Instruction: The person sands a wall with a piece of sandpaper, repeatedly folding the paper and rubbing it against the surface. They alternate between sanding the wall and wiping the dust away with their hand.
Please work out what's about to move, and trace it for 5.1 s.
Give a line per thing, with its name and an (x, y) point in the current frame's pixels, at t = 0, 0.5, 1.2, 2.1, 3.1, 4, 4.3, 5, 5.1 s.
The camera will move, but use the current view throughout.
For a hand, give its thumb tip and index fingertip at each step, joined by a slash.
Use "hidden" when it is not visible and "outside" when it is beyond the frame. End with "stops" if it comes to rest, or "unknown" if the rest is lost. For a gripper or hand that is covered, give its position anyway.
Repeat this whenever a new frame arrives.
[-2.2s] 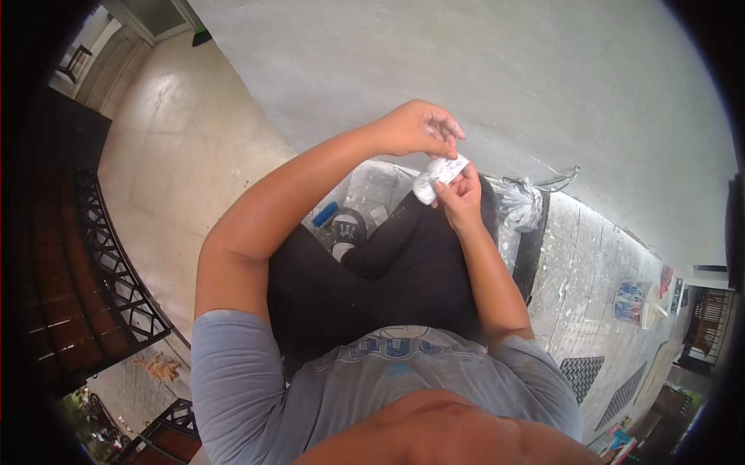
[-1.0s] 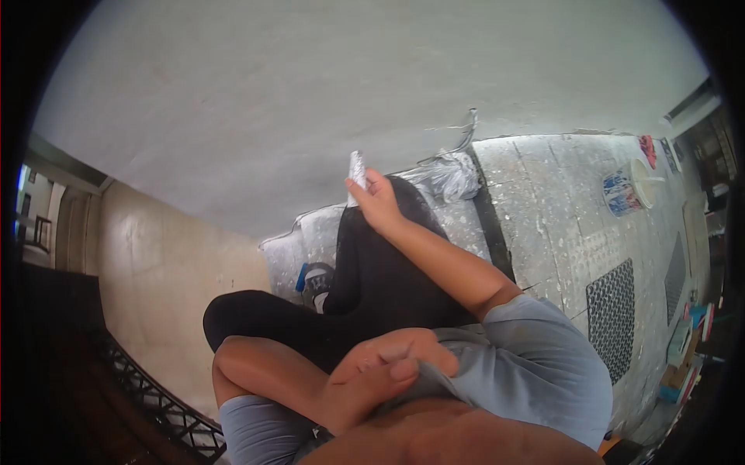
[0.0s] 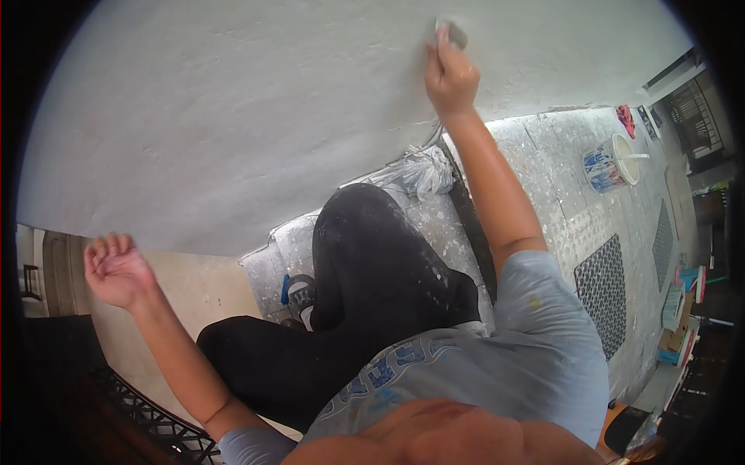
folded white and gray sandpaper: (452, 33) (483, 5) (478, 7) hidden (447, 55) (467, 19) hidden hidden hidden
left hand: (90, 254)/(96, 257) (127, 270)/(137, 268) (119, 255)/(134, 245) unknown
right hand: (432, 42)/(438, 25) (452, 14)/outside (455, 9)/outside (455, 4)/outside (435, 64)/(434, 48) (449, 33)/(448, 16) outside (448, 7)/outside outside

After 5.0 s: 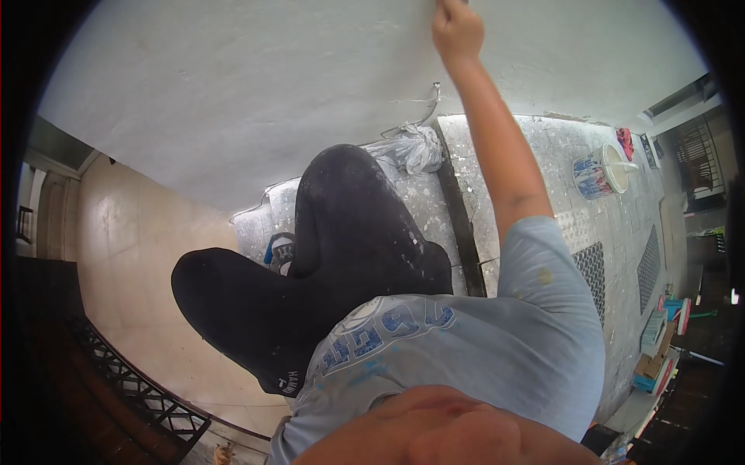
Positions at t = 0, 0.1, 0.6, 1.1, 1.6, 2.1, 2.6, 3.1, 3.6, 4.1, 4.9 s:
folded white and gray sandpaper: hidden hidden (433, 28) (436, 23) (438, 19) (433, 22) (425, 36) (434, 4) hidden hidden outside
right hand: outside outside (424, 41)/(424, 28) (428, 35)/(424, 24) (427, 28)/(427, 15) (423, 33)/(423, 13) (414, 41)/(415, 25) (424, 17)/(421, 1) outside outside outside

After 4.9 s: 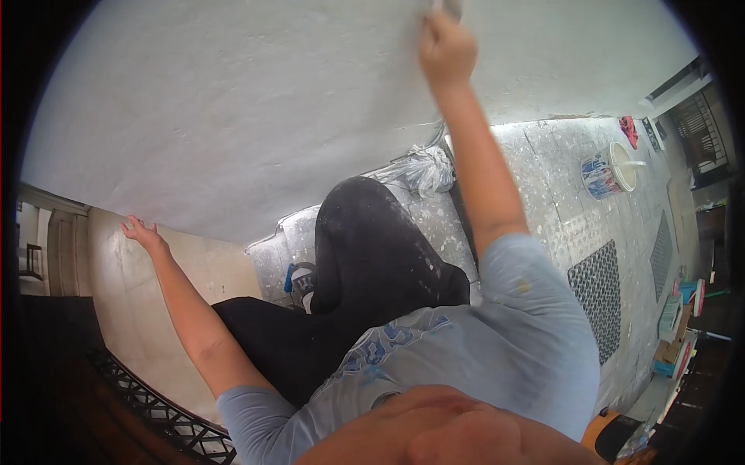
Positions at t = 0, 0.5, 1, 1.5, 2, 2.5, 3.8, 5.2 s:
folded white and gray sandpaper: (446, 8) (405, 105) (374, 186) (374, 194) (370, 194) (371, 196) (273, 183) (280, 182)
right hand: (428, 24)/(422, 16) outside (377, 199)/(376, 197) (378, 213)/(373, 200) (378, 211)/(376, 202) (378, 214)/(376, 205) (294, 192)/(301, 160) (316, 171)/(307, 178)

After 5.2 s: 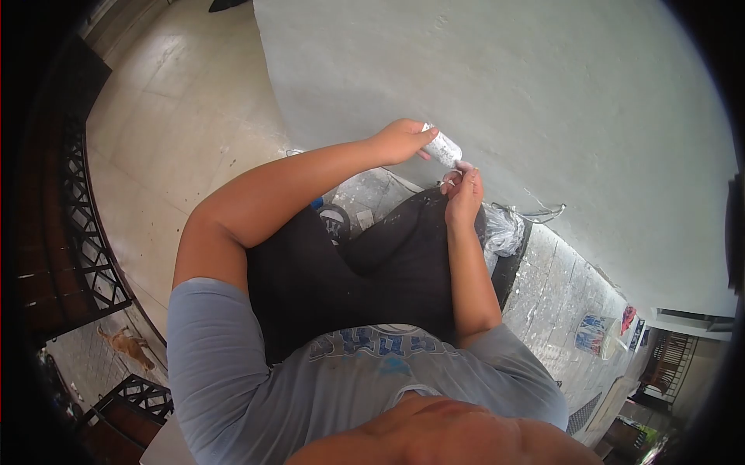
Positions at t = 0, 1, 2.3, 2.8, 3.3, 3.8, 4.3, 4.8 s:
folded white and gray sandpaper: (441, 146) (462, 175) (434, 192) (447, 178) outside outside outside outside
left hand: (440, 130)/(441, 143) (439, 195)/(453, 164) (464, 18)/outside outside (257, 61)/(263, 69) stops
right hand: (474, 168)/(457, 164) (455, 175)/(450, 173) (444, 176)/(438, 180) (463, 165)/(455, 164) outside outside outside outside

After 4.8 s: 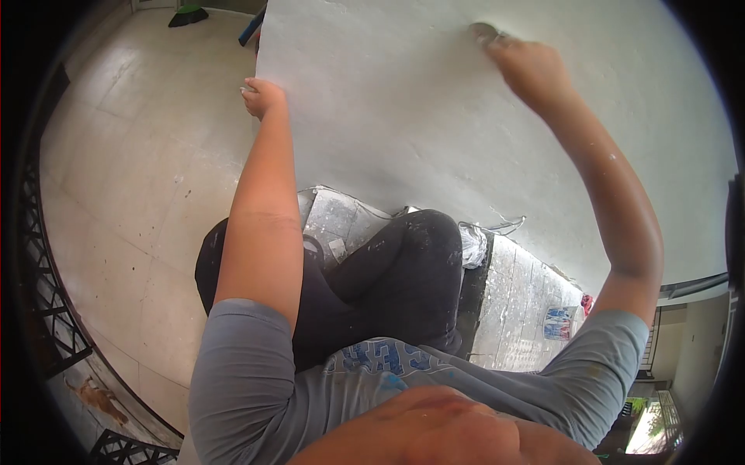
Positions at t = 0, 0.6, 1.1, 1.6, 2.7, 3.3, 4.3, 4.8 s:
folded white and gray sandpaper: (488, 34) (485, 32) (482, 42) (480, 52) (419, 143) (375, 222) (370, 237) (379, 236)
left hand: (246, 80)/(243, 92) (246, 79)/(242, 92) (248, 82)/(244, 93) (247, 79)/(243, 91) (259, 64)/(239, 68) (462, 6)/outside (469, 144)/(495, 115) (477, 144)/(486, 144)
right hand: (507, 52)/(489, 40) (497, 52)/(482, 45) (531, 24)/(526, 19) (486, 69)/(481, 66) (429, 151)/(417, 153) (372, 226)/(372, 227) (373, 247)/(376, 241) (381, 241)/(379, 238)

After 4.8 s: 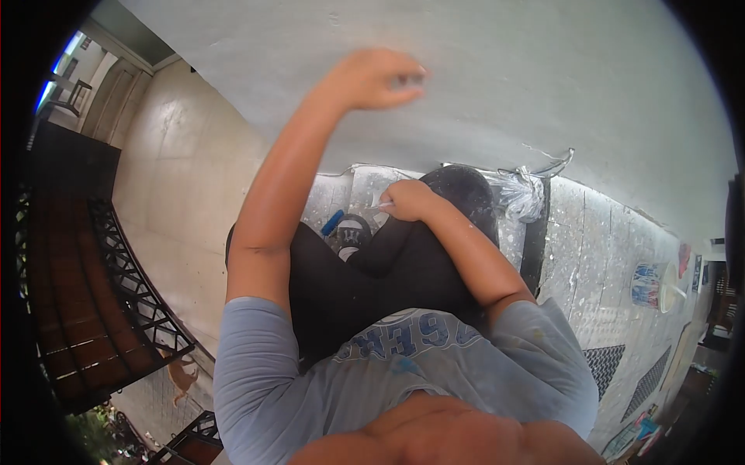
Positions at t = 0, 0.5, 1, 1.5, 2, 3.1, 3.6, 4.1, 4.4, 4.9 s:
folded white and gray sandpaper: (383, 206) (383, 202) (469, 118) (556, 164) (526, 156) (391, 147) (386, 180) (386, 179) (387, 183) (380, 180)
left hand: (413, 78)/(424, 74) (335, 20)/outside (334, 90)/(326, 64) (322, 97)/(305, 74) (324, 96)/(304, 74) (334, 105)/(313, 81) (345, 121)/(326, 88) (320, 94)/(256, 79) (303, 91)/(244, 91) (255, 87)/(221, 100)
right hand: (385, 211)/(386, 208) (384, 210)/(384, 207) (459, 137)/(459, 121) (546, 159)/(543, 152) (528, 148)/(522, 149) (385, 168)/(382, 160) (384, 194)/(379, 186) stops

